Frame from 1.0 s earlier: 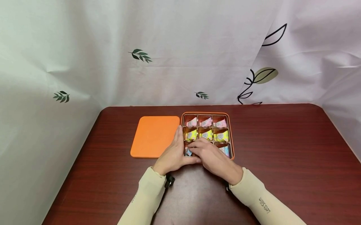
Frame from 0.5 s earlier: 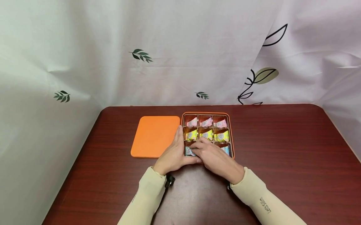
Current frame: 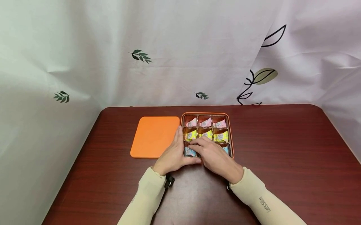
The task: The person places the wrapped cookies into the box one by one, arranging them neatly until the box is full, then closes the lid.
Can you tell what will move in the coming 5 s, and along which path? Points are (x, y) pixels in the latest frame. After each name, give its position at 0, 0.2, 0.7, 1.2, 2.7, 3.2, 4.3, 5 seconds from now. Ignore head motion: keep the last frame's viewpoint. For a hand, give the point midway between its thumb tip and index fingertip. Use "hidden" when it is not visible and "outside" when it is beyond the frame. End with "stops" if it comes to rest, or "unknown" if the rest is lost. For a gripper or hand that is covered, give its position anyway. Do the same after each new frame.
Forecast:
orange square box lid: (156, 137) (156, 137) (156, 137) (156, 137) (156, 137) (156, 137) (156, 137) (151, 144)
right hand: (190, 151) (190, 150) (190, 149) (190, 147) (171, 154) (162, 162) (152, 174) (147, 175)

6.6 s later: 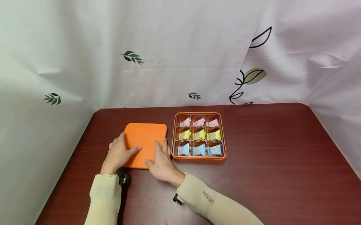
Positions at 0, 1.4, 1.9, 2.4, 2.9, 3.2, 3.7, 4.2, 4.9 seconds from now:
orange square box lid: (143, 145) (138, 140) (142, 138) (147, 136) (155, 133) (159, 133) (166, 132) (174, 131) (186, 132)
left hand: (126, 140) (117, 137) (121, 135) (127, 134) (135, 133) (139, 132) (147, 131) (156, 129) (169, 130)
right hand: (147, 150) (150, 147) (150, 145) (156, 141) (165, 138) (170, 136) (180, 135) (189, 135) (202, 136)

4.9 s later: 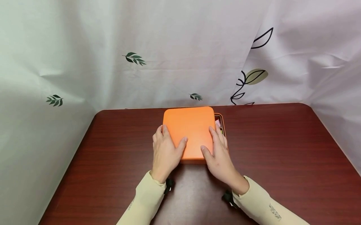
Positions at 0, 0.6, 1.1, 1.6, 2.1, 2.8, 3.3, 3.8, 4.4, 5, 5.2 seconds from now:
orange square box lid: (189, 133) (197, 134) (200, 134) stops
left hand: (172, 131) (180, 131) (183, 131) (184, 131) (186, 132) (187, 131) (187, 130) (187, 130) (184, 128) (185, 121) (185, 121)
right hand: (205, 137) (210, 139) (212, 139) (213, 138) (216, 139) (218, 137) (216, 138) (215, 139) (215, 136) (215, 123) unknown

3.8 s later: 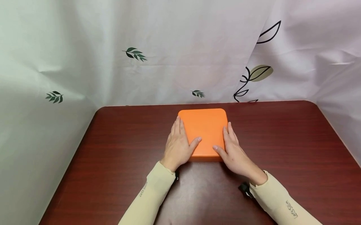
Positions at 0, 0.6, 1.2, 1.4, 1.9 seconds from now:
left hand: (188, 128) (186, 126) (187, 119) stops
right hand: (217, 137) (218, 135) (218, 121) unknown

